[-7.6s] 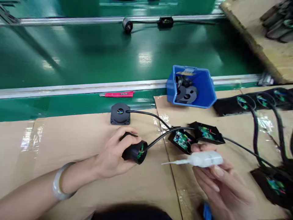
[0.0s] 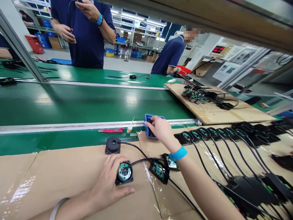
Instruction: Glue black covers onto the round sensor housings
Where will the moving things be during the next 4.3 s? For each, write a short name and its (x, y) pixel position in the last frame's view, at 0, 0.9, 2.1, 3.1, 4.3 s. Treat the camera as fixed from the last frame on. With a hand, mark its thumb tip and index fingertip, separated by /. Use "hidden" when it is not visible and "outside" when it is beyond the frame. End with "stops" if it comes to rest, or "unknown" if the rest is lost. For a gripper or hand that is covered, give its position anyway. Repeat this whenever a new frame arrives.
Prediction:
left hand: (134, 191)/(128, 163) (131, 179)/(132, 158) (122, 177)/(133, 167) (117, 183)/(130, 177) (134, 191)/(133, 176)
right hand: (147, 123)/(151, 122) (135, 195)/(125, 188) (142, 174)/(138, 170) (144, 175)/(139, 173) (142, 174)/(139, 173)

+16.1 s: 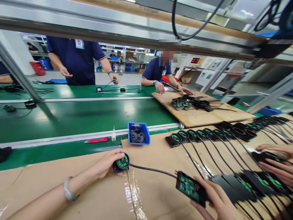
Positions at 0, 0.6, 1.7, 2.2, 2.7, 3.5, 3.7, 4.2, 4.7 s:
white glue bottle: (114, 136) (115, 136) (154, 157) (152, 159) (149, 159) (139, 162) (140, 163) (139, 164) (139, 167)
round sensor housing with cable and circuit box: (121, 163) (114, 172) (120, 170) (121, 170) (121, 172) (123, 174) stops
left hand: (128, 155)/(127, 156) (113, 156)/(118, 162) (121, 167)/(120, 155) (123, 172)/(122, 155) (122, 169)/(124, 157) stops
right hand: (192, 195)/(193, 176) (113, 140)/(115, 130) (153, 155)/(156, 157) (150, 152)/(152, 156) (146, 161)/(143, 156) (134, 163)/(135, 157) (135, 166)/(135, 158) (134, 166)/(134, 158) (132, 171)/(137, 162)

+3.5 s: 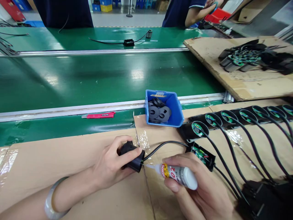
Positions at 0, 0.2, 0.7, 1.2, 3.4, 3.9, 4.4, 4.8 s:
white glue bottle: (176, 174) (176, 175) (173, 174) (172, 177) hidden hidden hidden (203, 219)
round sensor housing with cable and circuit box: (133, 156) (133, 156) (133, 156) (133, 156) (137, 169) stops
left hand: (136, 163)/(140, 150) (136, 163)/(140, 150) (136, 162)/(140, 150) (136, 163)/(140, 150) (148, 197)/(141, 159) (148, 200)/(142, 160) stops
right hand: (166, 175)/(167, 164) (167, 180)/(168, 165) (163, 176)/(163, 163) (162, 193)/(164, 164) unknown

